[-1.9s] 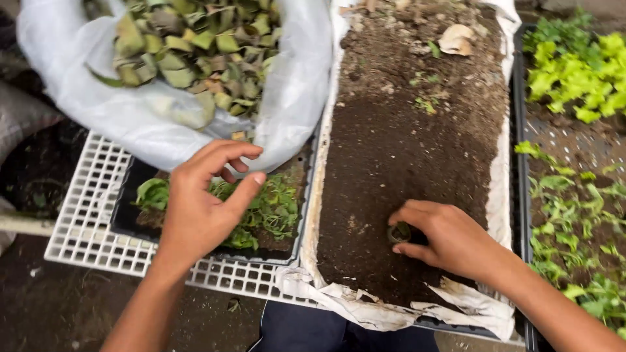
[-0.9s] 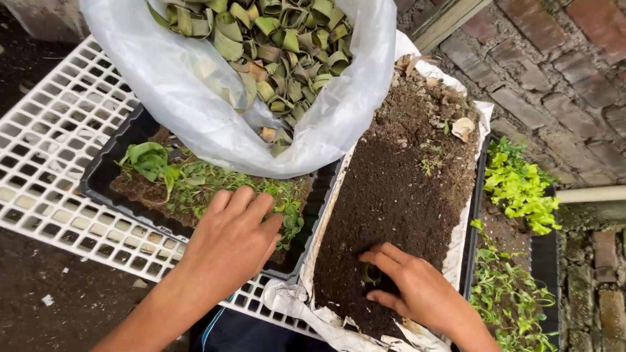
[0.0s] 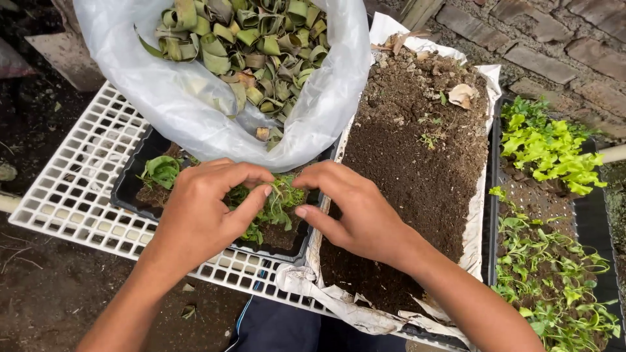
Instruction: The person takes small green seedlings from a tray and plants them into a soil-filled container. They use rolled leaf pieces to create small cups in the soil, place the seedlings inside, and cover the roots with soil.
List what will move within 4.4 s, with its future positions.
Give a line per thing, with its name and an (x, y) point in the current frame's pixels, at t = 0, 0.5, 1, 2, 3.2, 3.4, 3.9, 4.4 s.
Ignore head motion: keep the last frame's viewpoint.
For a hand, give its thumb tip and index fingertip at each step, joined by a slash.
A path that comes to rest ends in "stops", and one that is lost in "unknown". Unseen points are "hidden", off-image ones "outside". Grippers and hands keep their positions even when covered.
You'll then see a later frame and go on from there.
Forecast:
small green seedling with thin root: (279, 194) (282, 163) (315, 167) (389, 200) (300, 192) (317, 187) (354, 185) (394, 167)
left hand: (267, 188)/(273, 177) (284, 191)/(288, 157) (265, 174)/(269, 145) (401, 210)/(407, 216) (325, 190)/(332, 198) (330, 190)/(339, 183) (373, 206)/(378, 193) (413, 184)/(413, 181)
right hand: (299, 209)/(294, 187) (290, 169)/(286, 166) (338, 167)/(336, 167) (415, 206)/(416, 208) (327, 203)/(315, 175) (357, 189)/(350, 188) (378, 205)/(376, 194) (431, 192)/(425, 176)

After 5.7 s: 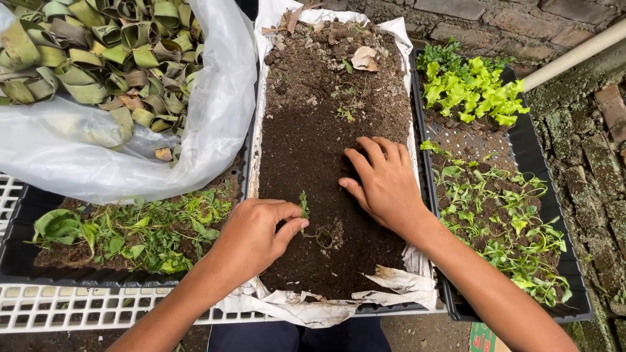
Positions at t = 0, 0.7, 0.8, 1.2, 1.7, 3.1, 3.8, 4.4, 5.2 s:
small green seedling with thin root: (304, 208) (318, 208) (321, 207) (304, 204) (309, 204) (324, 202) (323, 201) (320, 197) (326, 201)
left hand: (299, 220)/(305, 224) (314, 222)/(320, 223) (317, 221)/(321, 222) (301, 217)/(307, 217) (306, 218)/(313, 217) (320, 215)/(320, 222) (322, 213)/(316, 226) (318, 212)/(313, 224) (324, 214)/(319, 220)
right hand: (342, 182)/(346, 162) (323, 252)/(327, 219) (312, 252)/(326, 221) (318, 246)/(315, 224) (328, 241)/(317, 217) (327, 188)/(331, 165) (383, 184)/(373, 185) (409, 198)/(383, 201) (335, 253)/(325, 222)

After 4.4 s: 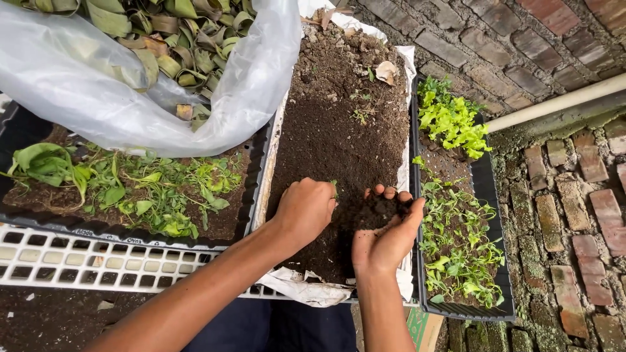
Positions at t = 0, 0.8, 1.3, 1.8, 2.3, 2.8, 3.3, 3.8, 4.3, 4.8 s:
rolled green leaf cup: hidden hidden hidden hidden hidden (365, 218) (364, 225) (361, 229) (339, 213) (342, 212)
small green seedling with thin root: (334, 189) (340, 193) (340, 191) (340, 190) (342, 188) (360, 199) (359, 209) (358, 210) (333, 191) (333, 190)
left hand: (330, 202)/(322, 212) (337, 205)/(331, 210) (333, 201)/(328, 215) (335, 201)/(330, 215) (335, 199)/(333, 212) (360, 203)/(356, 215) (362, 211)/(357, 223) (359, 220)/(353, 223) (332, 203)/(331, 204) (332, 205)/(335, 201)
right hand: (424, 201)/(402, 200) (344, 241)/(339, 212) (357, 234)/(348, 209) (356, 242)/(352, 235) (356, 220)/(349, 196) (374, 215)/(355, 199) (356, 232)/(348, 213) (358, 226)/(346, 213) (342, 210)/(347, 186) (360, 217)/(355, 200)

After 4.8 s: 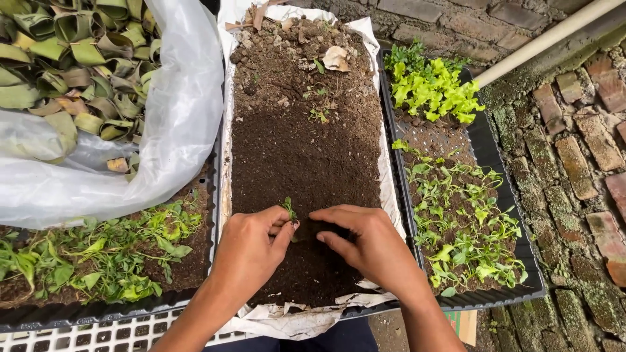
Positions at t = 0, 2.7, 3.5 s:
left hand: (291, 226)/(295, 220) (469, 164)/(483, 155) (118, 68)/(125, 55)
right hand: (319, 236)/(312, 217) (364, 255)/(354, 239) (321, 223)/(315, 205)

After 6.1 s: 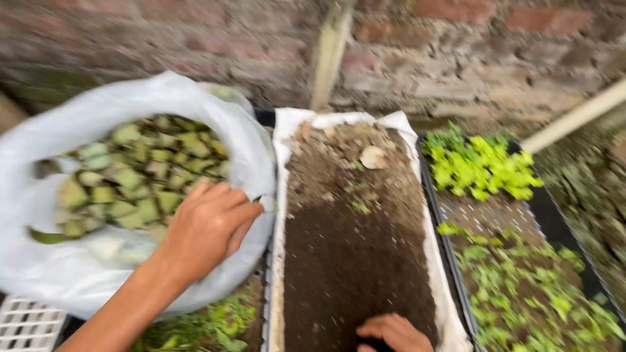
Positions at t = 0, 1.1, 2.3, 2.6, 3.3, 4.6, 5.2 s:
rolled green leaf cup: hidden outside (286, 349) (284, 349) (284, 348) (283, 351) (271, 348)
left hand: (255, 212)/(255, 216) outside outside outside outside outside outside
right hand: (357, 343)/(356, 332) outside outside (374, 323)/(370, 295) (353, 342)/(348, 308) (335, 346)/(326, 312) outside

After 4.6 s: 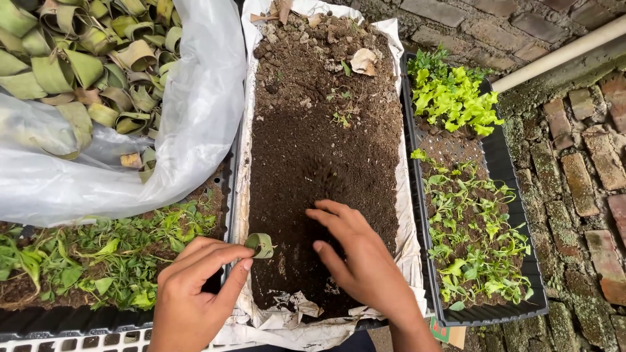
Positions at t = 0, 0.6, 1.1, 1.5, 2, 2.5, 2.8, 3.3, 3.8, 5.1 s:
rolled green leaf cup: (259, 246) (248, 242) (261, 242) (306, 257) (317, 245) stops
small leafy green sprig: hidden hidden hidden hidden hidden hidden hidden (235, 238) (317, 228) hidden
left hand: (248, 259)/(252, 254) (237, 259)/(240, 256) (248, 264)/(253, 253) (297, 264)/(299, 271) (160, 289)/(159, 269) (144, 266)/(169, 248) (172, 259)/(166, 264) (228, 235)/(243, 223) (308, 229)/(309, 219) (150, 267)/(126, 265)
right hand: (317, 243)/(308, 212) (273, 301)/(253, 290) (322, 257)/(306, 238) (352, 247)/(341, 225) (384, 260)/(404, 280) (366, 268)/(366, 259) (363, 268)/(361, 262) (369, 265)/(364, 251) (331, 253)/(322, 212) (338, 276)/(326, 256)

